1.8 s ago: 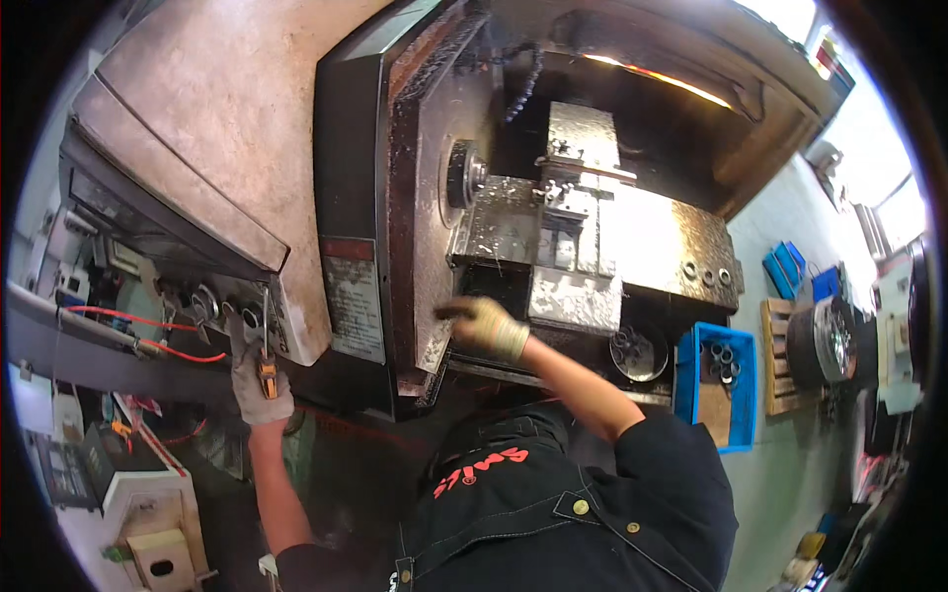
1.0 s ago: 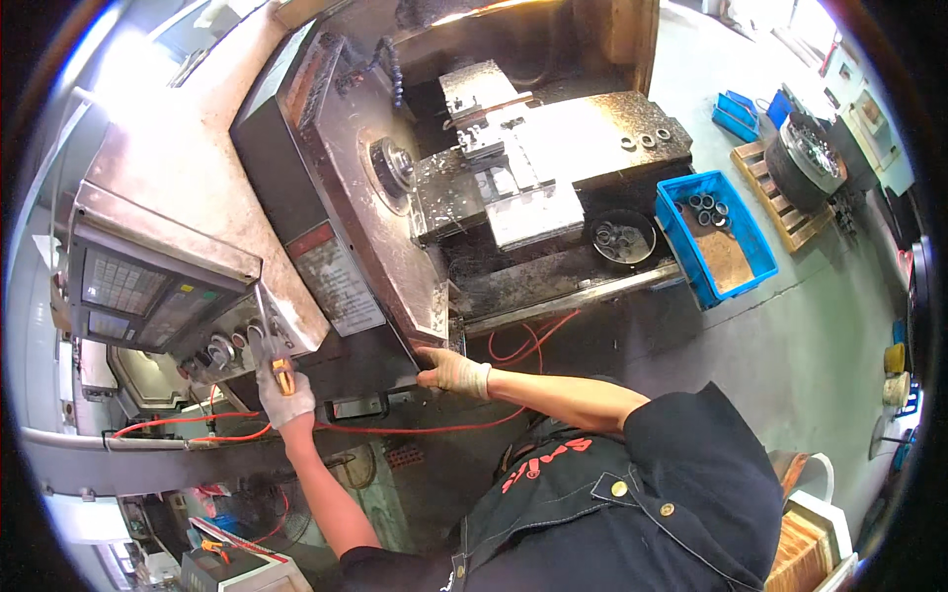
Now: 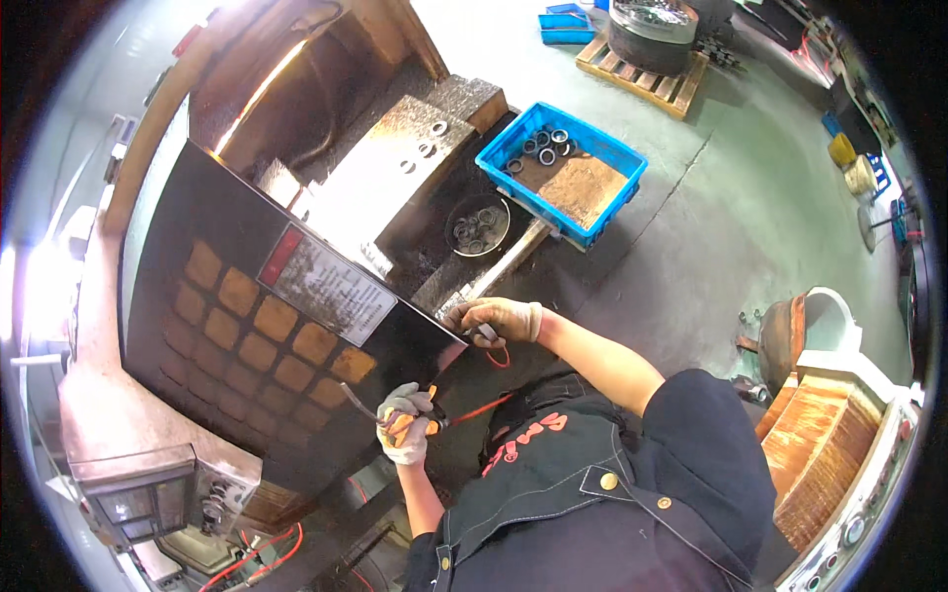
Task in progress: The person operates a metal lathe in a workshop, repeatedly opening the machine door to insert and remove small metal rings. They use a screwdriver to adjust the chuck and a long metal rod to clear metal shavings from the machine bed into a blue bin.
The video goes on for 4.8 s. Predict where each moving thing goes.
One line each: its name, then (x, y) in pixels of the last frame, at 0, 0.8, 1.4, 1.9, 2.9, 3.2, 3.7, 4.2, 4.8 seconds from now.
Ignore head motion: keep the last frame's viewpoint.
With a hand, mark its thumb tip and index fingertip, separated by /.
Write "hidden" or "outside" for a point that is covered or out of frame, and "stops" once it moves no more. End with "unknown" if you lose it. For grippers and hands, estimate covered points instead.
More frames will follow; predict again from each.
orange-handled screwdriver: (385, 423) (515, 452) (538, 510) (530, 539) (566, 440) (574, 411) (578, 407) (599, 414) (583, 439)
black sliding lathe door with amber grid window: (267, 318) (286, 296) (286, 296) (286, 296) hidden hidden hidden hidden hidden
small metal ring: (487, 332) (597, 434) (573, 527) (547, 589) outside outside outside outside outside
left hand: (427, 421)/(411, 407) (496, 457)/(513, 448) (522, 507)/(532, 503) (517, 540)/(531, 537) unknown
right hand: (467, 325)/(450, 332) (611, 428)/(604, 423) (586, 528)/(584, 521) (547, 589)/(544, 584) outside outside outside outside outside

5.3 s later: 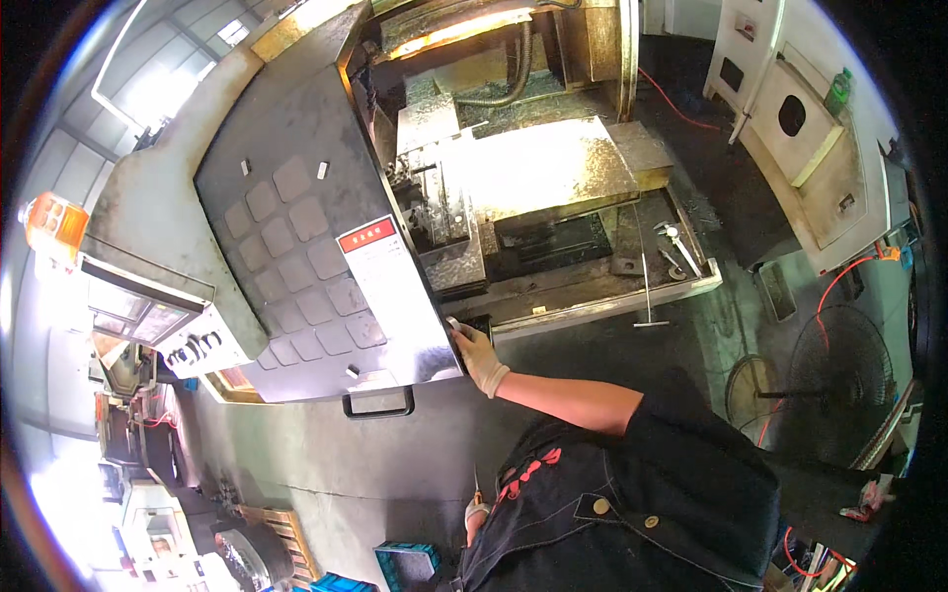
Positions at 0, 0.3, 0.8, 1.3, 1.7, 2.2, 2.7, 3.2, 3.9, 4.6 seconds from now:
orange-handled screwdriver: (477, 493) (476, 492) (472, 484) (477, 482) (481, 484) (475, 486) (477, 480) (472, 487) (460, 424) (422, 341)
gray sliding lathe door with grid window: (308, 252) (306, 252) (302, 249) (315, 248) (312, 254) (304, 252) (304, 249) (299, 263) (252, 275) (227, 232)
small metal ring: (453, 323) (452, 323) (449, 323) (458, 320) (455, 322) (451, 322) (451, 321) (437, 323) (381, 339) (406, 211)
left hand: (488, 502)/(483, 496) (488, 503)/(483, 498) (485, 498)/(479, 494) (485, 498)/(479, 494) (493, 497)/(486, 493) (486, 498)/(480, 494) (485, 492)/(480, 488) (478, 498)/(475, 492) (466, 441)/(456, 436) (436, 349)/(421, 344)
right hand: (450, 328)/(442, 330) (448, 328)/(439, 329) (443, 331)/(436, 329) (443, 331)/(434, 334) (449, 326)/(441, 328) (444, 328)/(437, 328) (446, 326)/(437, 327) (429, 327)/(422, 326) (374, 343)/(373, 344) (396, 214)/(400, 217)

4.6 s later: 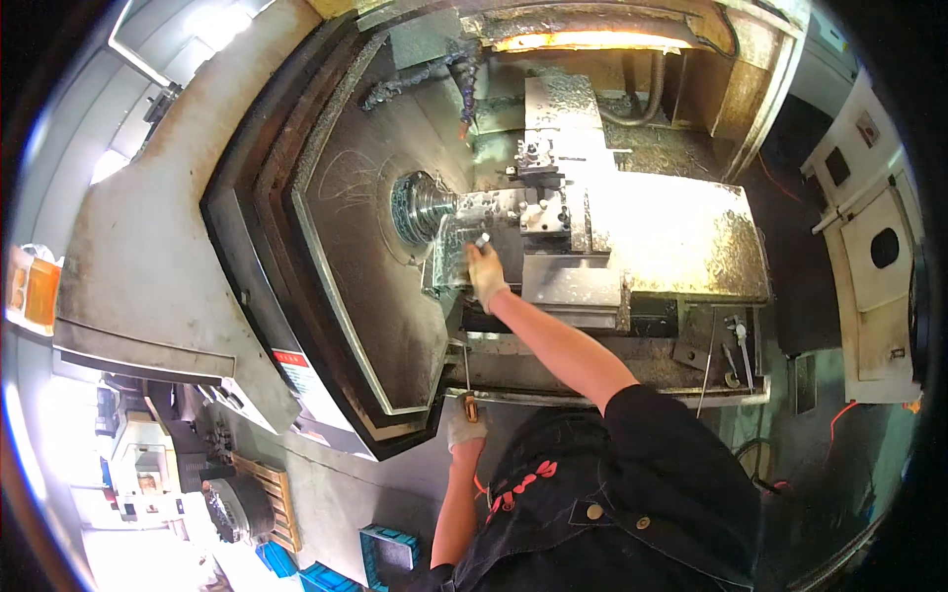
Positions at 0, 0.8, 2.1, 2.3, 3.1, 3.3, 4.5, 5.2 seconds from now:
orange-handled screwdriver: (470, 395) (437, 292) (441, 384) (442, 391) (270, 440) (264, 428) (261, 419) (423, 509)
gray sliding lathe door with grid window: (252, 289) (252, 289) (252, 289) (252, 289) (252, 289) (252, 289) (269, 329) (311, 323)
small metal ring: (483, 240) hidden (461, 200) (448, 202) (449, 204) (451, 200) (431, 224) hidden
small metal ring: (450, 204) (450, 204) (470, 204) (472, 204) hidden hidden hidden hidden
left hand: (483, 409)/(467, 396) (448, 314)/(442, 316) (454, 395)/(446, 385) (456, 400)/(447, 390) (267, 449)/(260, 432) (265, 434)/(257, 419) (271, 434)/(260, 417) (434, 514)/(431, 510)
right hand: (470, 242)/(472, 243) (466, 209)/(469, 211) (473, 202)/(479, 198) (461, 212)/(470, 199) (469, 198)/(473, 191) (469, 197)/(472, 189) (403, 459)/(394, 431) (434, 460)/(435, 422)

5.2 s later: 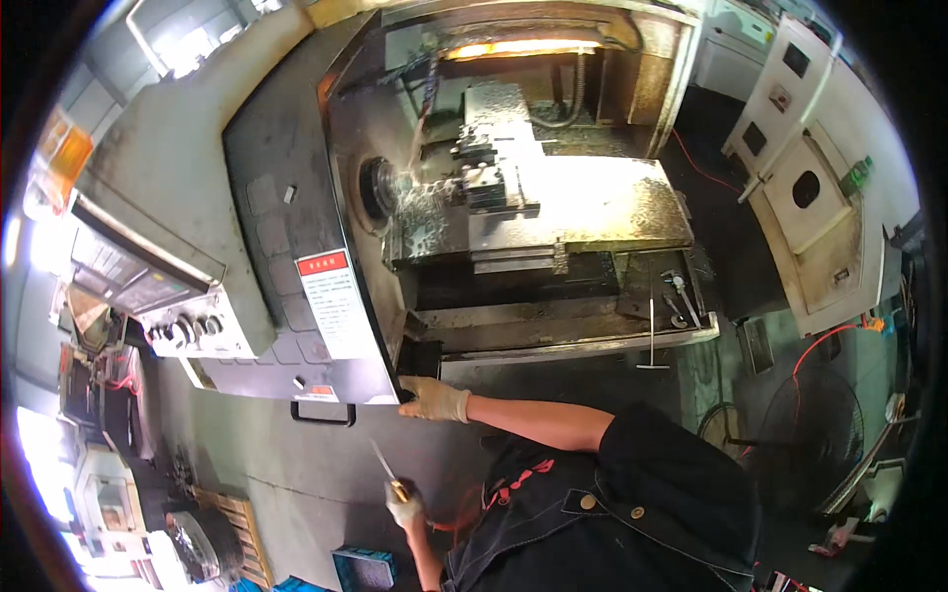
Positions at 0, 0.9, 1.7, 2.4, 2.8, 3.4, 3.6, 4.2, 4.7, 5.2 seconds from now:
orange-handled screwdriver: (396, 482) (523, 519) outside outside outside outside outside hidden hidden hidden
gray sliding lathe door with grid window: (296, 237) (426, 213) stops
small metal ring: hidden hidden (467, 565) outside hidden hidden hidden hidden hidden hidden
long hooked metal rod with T-handle: (652, 314) (652, 314) (652, 314) (652, 314) (652, 314) (652, 314) (643, 300) (624, 300) (649, 315) (666, 377)
left hand: (408, 487)/(404, 482) (539, 526)/(525, 522) outside outside outside outside outside outside (579, 449)/(564, 439) (625, 407)/(619, 394)
right hand: (402, 411)/(398, 377) (603, 391)/(593, 378) (455, 563)/(450, 564) outside (437, 568)/(434, 565) (606, 400)/(604, 385) (641, 354)/(658, 340) (638, 347)/(642, 344) (680, 363)/(679, 368) (737, 456)/(736, 460)

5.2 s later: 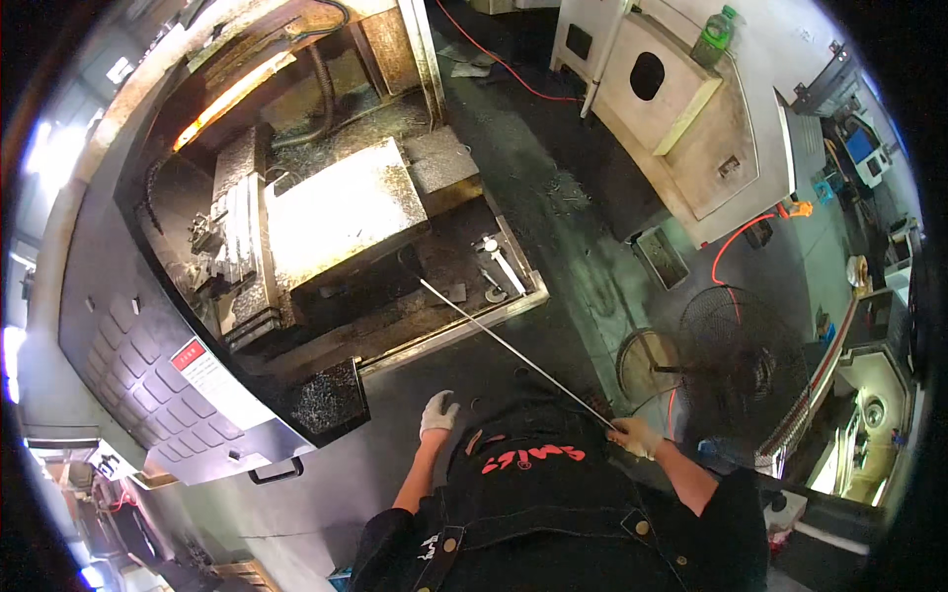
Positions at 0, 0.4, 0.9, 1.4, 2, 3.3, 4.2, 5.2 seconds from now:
long hooked metal rod with T-handle: (515, 354) (547, 268) (467, 173) (371, 137) (414, 136) (413, 112) (466, 110) (470, 141)
tangled clump of metal shavings: hidden hidden hidden (324, 123) (324, 123) (309, 112) (380, 76) (364, 90)
left hand: (457, 407)/(451, 394) (547, 297)/(554, 288) (484, 214)/(481, 210) (462, 433)/(455, 433) (505, 455)/(498, 456) (510, 447)/(506, 447) (468, 330)/(463, 325) (497, 154)/(496, 153)
right hand: (612, 437)/(615, 438) (612, 437)/(608, 437) (567, 250)/(556, 242) (404, 150)/(406, 154) (449, 146)/(443, 150) (468, 105)/(461, 107) (550, 116)/(533, 112) (570, 171)/(547, 175)

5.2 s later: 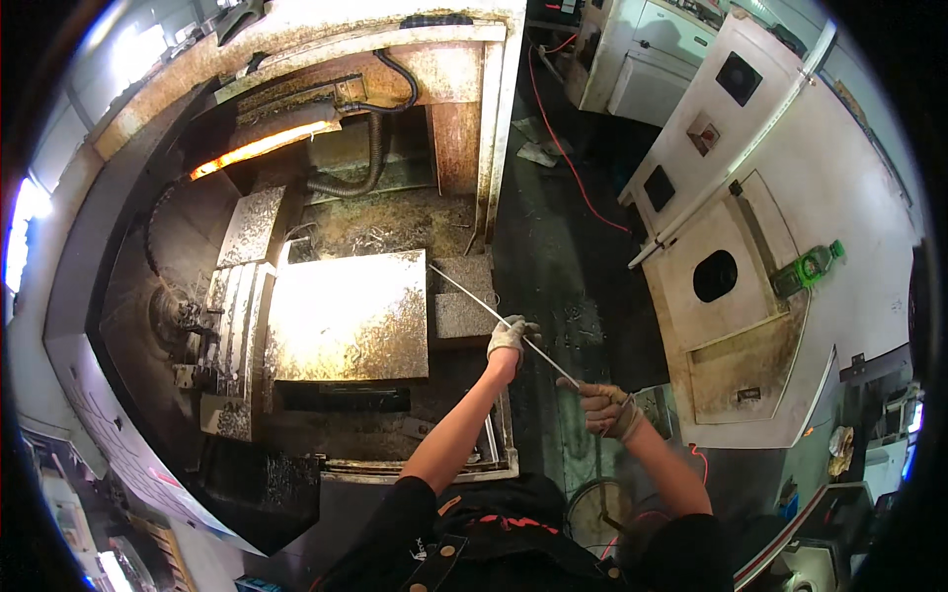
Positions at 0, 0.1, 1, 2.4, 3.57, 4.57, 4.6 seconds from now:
long hooked metal rod with T-handle: (496, 315) (498, 314) (491, 298) (609, 450) (599, 400) (518, 490) (513, 485)
tangled clump of metal shavings: (388, 243) (387, 242) (364, 197) (636, 312) (557, 268) (273, 519) (270, 525)
left hand: (522, 321)/(522, 315) (524, 322)/(524, 316) (538, 339)/(537, 334) (613, 508)/(612, 504) (620, 514)/(616, 499) outside/(579, 589) outside/(582, 589)
right hand: (586, 387)/(561, 383) (583, 392)/(559, 387) (592, 437)/(564, 429) (596, 589)/(583, 573) (628, 575)/(610, 567) outside outside

